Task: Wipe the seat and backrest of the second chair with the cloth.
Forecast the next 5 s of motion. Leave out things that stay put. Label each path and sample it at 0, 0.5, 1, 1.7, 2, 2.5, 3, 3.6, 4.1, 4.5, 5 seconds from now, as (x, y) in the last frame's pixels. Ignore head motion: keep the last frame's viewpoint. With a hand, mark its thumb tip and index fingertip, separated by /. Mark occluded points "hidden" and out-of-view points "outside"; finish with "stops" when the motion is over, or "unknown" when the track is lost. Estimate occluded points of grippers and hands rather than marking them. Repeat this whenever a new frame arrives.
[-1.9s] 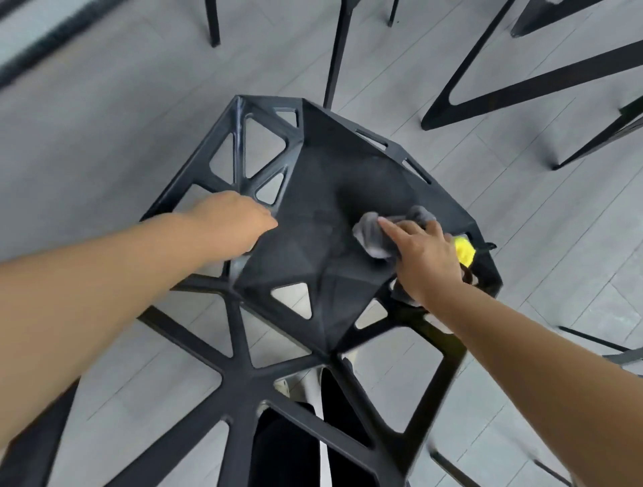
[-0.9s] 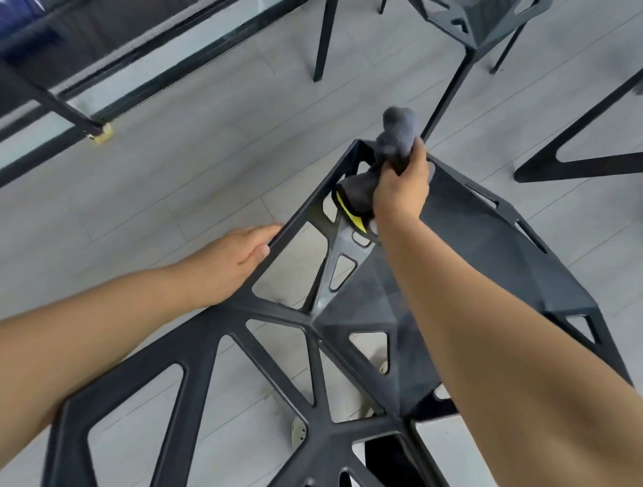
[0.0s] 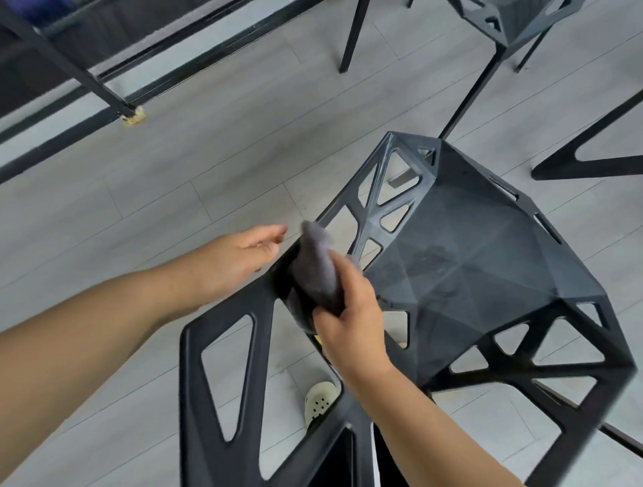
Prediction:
grey and yellow cleaning cloth: (314, 279) (327, 285) (320, 297) (275, 467) outside (344, 410) (301, 300) outside outside outside outside
left hand: (276, 245)/(300, 228) (269, 276)/(274, 254) (214, 281)/(241, 267) (198, 274)/(225, 276) (201, 274)/(225, 283) (215, 273)/(238, 275) (214, 289)/(245, 279) (212, 306)/(244, 292) outside/(156, 417) outside/(178, 481) outside/(157, 486)
right hand: (323, 316)/(315, 257) (336, 311)/(314, 296) (337, 319)/(314, 266) outside/(221, 451) outside (369, 381)/(343, 352) (315, 283)/(298, 234) outside/(440, 460) outside outside outside

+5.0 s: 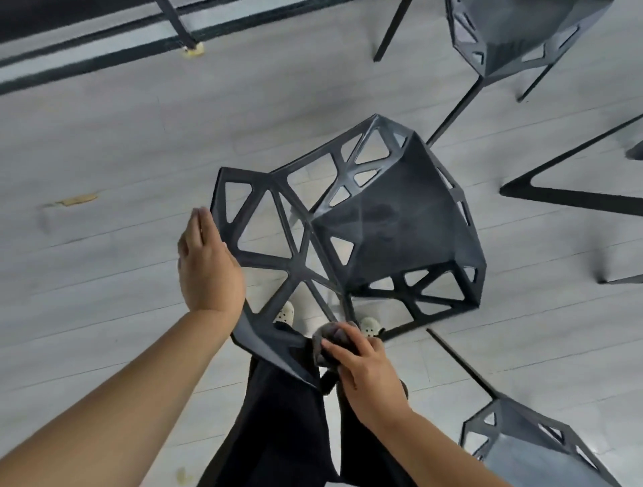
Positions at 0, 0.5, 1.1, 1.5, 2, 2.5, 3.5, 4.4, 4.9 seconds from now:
grey and yellow cleaning cloth: (334, 346) (327, 324) (334, 311) (321, 351) (362, 355) (360, 313) (287, 199) (217, 270) (300, 369)
left hand: (217, 246)/(199, 209) (225, 253)/(225, 219) (222, 250)/(225, 221) (225, 250)/(228, 222) (229, 250)/(229, 223) (227, 249)/(229, 223) (226, 251)/(228, 219) (126, 290)/(118, 274) (212, 325)/(199, 295)
right hand: (340, 368)/(320, 337) (330, 316)/(333, 307) (344, 306)/(318, 290) (322, 361)/(304, 327) (369, 371)/(347, 344) (351, 294)/(340, 291) (293, 184)/(296, 168) (238, 276)/(185, 272) (328, 375)/(280, 388)

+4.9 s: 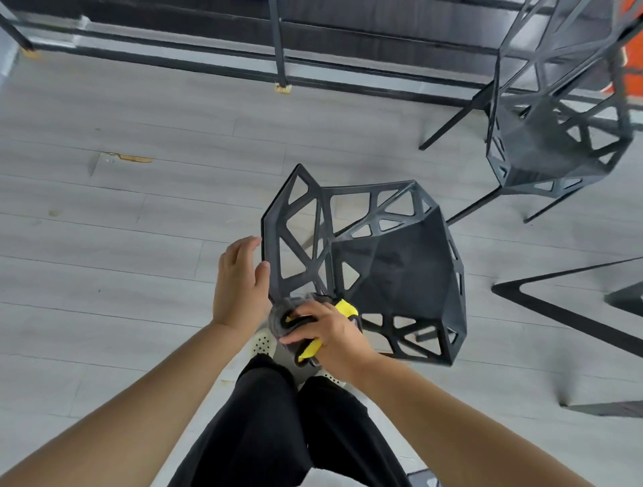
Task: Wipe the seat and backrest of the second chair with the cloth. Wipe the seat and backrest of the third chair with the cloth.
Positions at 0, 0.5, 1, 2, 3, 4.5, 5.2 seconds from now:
grey and yellow cleaning cloth: (304, 329) (379, 408) (364, 329) (102, 27) outside outside (574, 80)
left hand: (260, 259)/(258, 235) (290, 283)/(285, 258) (325, 287)/(332, 248) (96, 10)/outside outside outside (622, 15)/(625, 25)
right hand: (325, 344)/(283, 338) (387, 414)/(354, 394) (360, 334)/(380, 292) (133, 26)/(134, 17) outside outside (540, 76)/(555, 80)

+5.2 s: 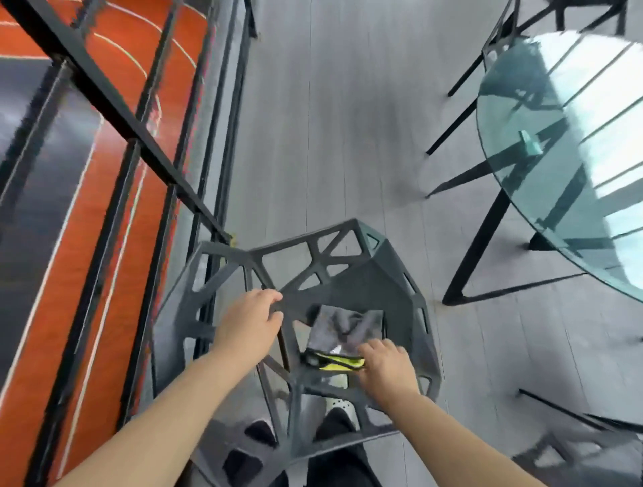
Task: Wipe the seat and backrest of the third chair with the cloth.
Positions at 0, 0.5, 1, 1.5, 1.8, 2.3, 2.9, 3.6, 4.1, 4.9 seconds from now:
grey and yellow cleaning cloth: (344, 337) (345, 334) (380, 298) (347, 306) (382, 279) (347, 345) (383, 338) (386, 339) (381, 262) (387, 264)
left hand: (277, 306)/(282, 288) (302, 271)/(301, 243) (292, 328)/(293, 293) (294, 330)/(293, 293) (294, 332)/(292, 295) (294, 331)/(294, 294) (319, 331)/(321, 302) (333, 325)/(334, 298) (344, 320)/(346, 290) (344, 320)/(347, 291)
right hand: (361, 412)/(361, 381) (323, 351)/(315, 320) (370, 299)/(366, 283) (335, 313)/(330, 297) (372, 279)/(375, 258) (337, 353)/(328, 337) (370, 342)/(361, 327) (374, 351)/(362, 327) (375, 257)/(376, 234) (382, 258)/(390, 237)

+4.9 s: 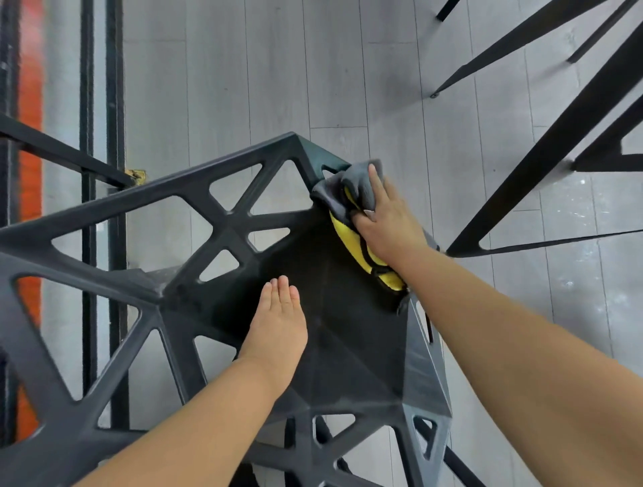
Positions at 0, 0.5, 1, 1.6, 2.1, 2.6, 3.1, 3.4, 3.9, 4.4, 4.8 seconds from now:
grey and yellow cleaning cloth: (367, 221) (416, 397) (396, 296) (405, 446) (330, 443) (412, 470) (382, 449) outside outside outside outside
left hand: (288, 326)/(290, 278) (295, 346)/(291, 280) (295, 351)/(291, 284) (293, 357)/(288, 286) (291, 354)/(292, 288) (294, 361)/(289, 288) (294, 370)/(295, 319) (270, 431)/(272, 405) outside/(265, 485) outside outside
right hand: (356, 210)/(373, 165) (406, 396)/(442, 361) (378, 287)/(418, 243) (389, 486)/(384, 415) (307, 451)/(290, 422) (405, 461)/(380, 419) (355, 463)/(332, 438) (426, 486)/(391, 460) outside outside outside

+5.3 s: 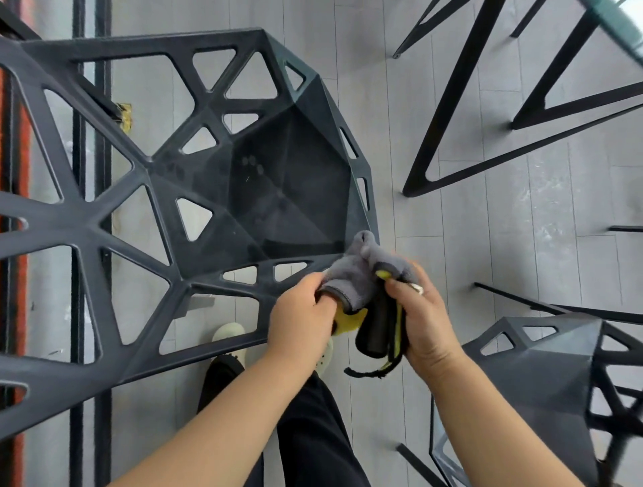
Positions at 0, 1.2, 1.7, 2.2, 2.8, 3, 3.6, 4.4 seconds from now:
grey and yellow cleaning cloth: (370, 291) (383, 318) (348, 280) (357, 263) (359, 300) (365, 257) (357, 270) (249, 345)
left hand: (327, 285)/(340, 276) (271, 355)/(257, 320) (281, 312)/(275, 280) (280, 317)/(272, 286) (263, 347)/(257, 322) (269, 333)/(257, 322) (274, 321)/(280, 303) (130, 347)/(161, 339)
right hand: (384, 287)/(375, 260) (397, 338)/(374, 324) (354, 303)/(336, 278) (332, 268)/(317, 254) (369, 307)/(353, 281) (380, 251)/(369, 236) (373, 284)/(356, 261) (269, 330)/(251, 308)

